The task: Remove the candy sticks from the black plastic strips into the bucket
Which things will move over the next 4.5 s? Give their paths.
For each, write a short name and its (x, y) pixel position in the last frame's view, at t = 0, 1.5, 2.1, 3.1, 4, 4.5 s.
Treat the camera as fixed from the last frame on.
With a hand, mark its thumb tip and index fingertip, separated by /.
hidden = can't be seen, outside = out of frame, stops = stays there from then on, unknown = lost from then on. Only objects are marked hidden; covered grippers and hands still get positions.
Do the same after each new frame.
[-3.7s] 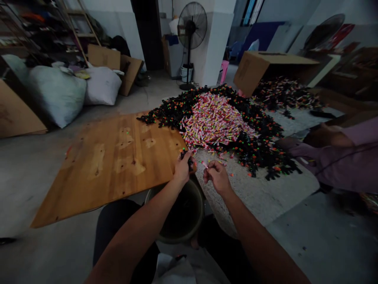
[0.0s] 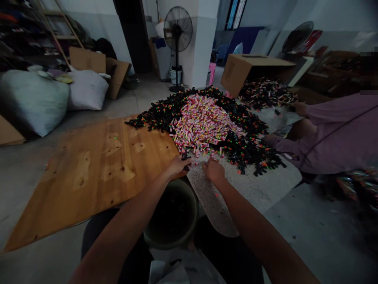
bunch of black plastic strips: (185, 158) (185, 155) (188, 172) hidden hidden hidden
left hand: (194, 159)/(190, 163) (192, 150)/(190, 160) (196, 174)/(187, 179) (210, 184)/(211, 174) (203, 172)/(198, 171) (198, 164)/(195, 164)
right hand: (205, 163)/(209, 164) (196, 170)/(192, 170) (215, 163)/(212, 167) (211, 165)/(209, 163) (212, 173)/(212, 172) (208, 168)/(207, 170)

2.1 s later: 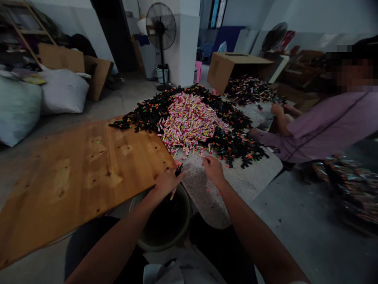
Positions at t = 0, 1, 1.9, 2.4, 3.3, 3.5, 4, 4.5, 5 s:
bunch of black plastic strips: hidden hidden (184, 168) (182, 169) (176, 167) (178, 168) (170, 174) hidden hidden
left hand: (186, 173)/(178, 179) (200, 181)/(202, 171) (193, 170)/(188, 169) (187, 163)/(184, 163) (177, 156)/(180, 159) (178, 157)/(181, 160) (176, 168)/(176, 175) (211, 170)/(207, 167) (202, 173)/(206, 166)
right hand: (204, 160)/(201, 164) (201, 163)/(199, 161) (202, 170)/(203, 170) (197, 166)/(196, 167) (191, 180)/(189, 178) (191, 180)/(190, 177) (191, 186)/(189, 186) (215, 189)/(214, 187) (221, 174)/(222, 175)

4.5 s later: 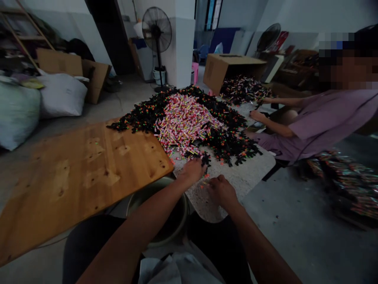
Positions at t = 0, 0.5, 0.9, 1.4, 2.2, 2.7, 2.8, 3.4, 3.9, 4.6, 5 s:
bunch of black plastic strips: hidden (199, 163) (202, 171) (202, 175) (193, 180) hidden hidden hidden hidden hidden hidden
bunch of black plastic strips: hidden hidden hidden hidden hidden hidden hidden hidden (202, 173) (199, 177) (182, 193)
left hand: (205, 167)/(201, 164) (197, 171)/(201, 163) (207, 175)/(207, 175) (207, 181)/(207, 182) (201, 189)/(199, 187) (184, 183)/(180, 185) (188, 169)/(189, 169) (206, 164)/(206, 163) (204, 178)/(204, 174) (201, 181)/(200, 180) (186, 196)/(192, 192)
right hand: (209, 185)/(209, 183) (214, 170)/(215, 172) (210, 168)/(210, 166) (207, 172)/(206, 171) (202, 185)/(200, 184) (192, 172)/(193, 172) (192, 174)/(193, 174) (219, 178)/(220, 177) (215, 173)/(212, 170) (211, 177)/(206, 175) (194, 193)/(189, 192)

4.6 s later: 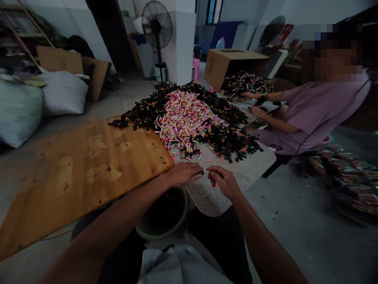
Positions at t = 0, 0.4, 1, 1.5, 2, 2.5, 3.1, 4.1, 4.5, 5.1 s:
bunch of black plastic strips: (200, 173) (183, 189) hidden hidden hidden hidden hidden hidden hidden hidden
bunch of black plastic strips: hidden hidden (188, 157) (189, 160) (191, 162) (183, 171) (186, 164) (173, 188) hidden hidden
left hand: (202, 177)/(201, 176) (187, 191)/(193, 188) (177, 177)/(179, 177) (187, 167)/(186, 158) (192, 172)/(194, 166) (188, 165)/(185, 165) (190, 167)/(192, 165) (178, 195)/(171, 198) (185, 156)/(184, 156) (190, 154)/(189, 154)
right hand: (211, 173)/(207, 171) (195, 188)/(190, 188) (192, 157)/(190, 154) (199, 161)/(199, 162) (198, 160)/(198, 161) (195, 165)/(193, 165) (193, 167)/(191, 164) (182, 173)/(180, 169) (190, 156)/(191, 155) (198, 161)/(198, 163)

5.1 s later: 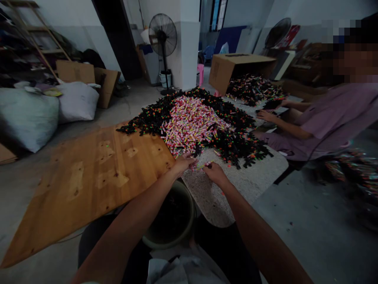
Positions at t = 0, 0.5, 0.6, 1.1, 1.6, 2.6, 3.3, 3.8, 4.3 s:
bunch of black plastic strips: (193, 163) (192, 159) (192, 159) (192, 158) (192, 160) (164, 225) hidden hidden hidden
bunch of black plastic strips: hidden hidden hidden hidden hidden hidden hidden (181, 151) (184, 164)
left hand: (196, 159)/(195, 159) (199, 159)/(199, 162) (199, 159)/(200, 162) (200, 159)/(198, 162) (200, 160)/(201, 162) (180, 204)/(168, 208) unknown
right hand: (204, 167)/(205, 170) (201, 166)/(202, 165) (201, 166)/(202, 165) (206, 165)/(206, 165) (205, 166)/(206, 166) (204, 165)/(203, 166) (206, 171)/(206, 172) (202, 172)/(204, 173) (200, 168)/(197, 164)

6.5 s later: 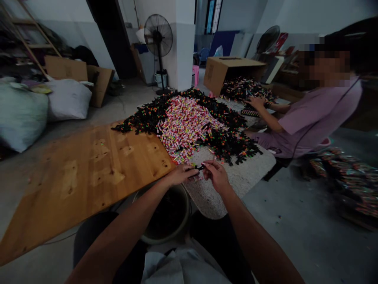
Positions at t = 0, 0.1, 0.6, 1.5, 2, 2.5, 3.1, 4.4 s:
bunch of black plastic strips: (198, 168) (195, 170) (192, 170) (191, 173) (179, 193) hidden hidden hidden
left hand: (199, 171)/(196, 177) (198, 175)/(196, 179) (198, 175)/(200, 174) (196, 178)/(197, 178) (181, 198)/(178, 196) (197, 175)/(197, 175) (196, 172)/(197, 165) (191, 173)/(191, 170)
right hand: (205, 164)/(204, 164) (203, 166)/(202, 166) (202, 165)/(201, 165) (200, 170)/(198, 169) (215, 163)/(213, 166) (210, 160)/(212, 160) (208, 163)/(208, 163) (202, 169)/(201, 169)

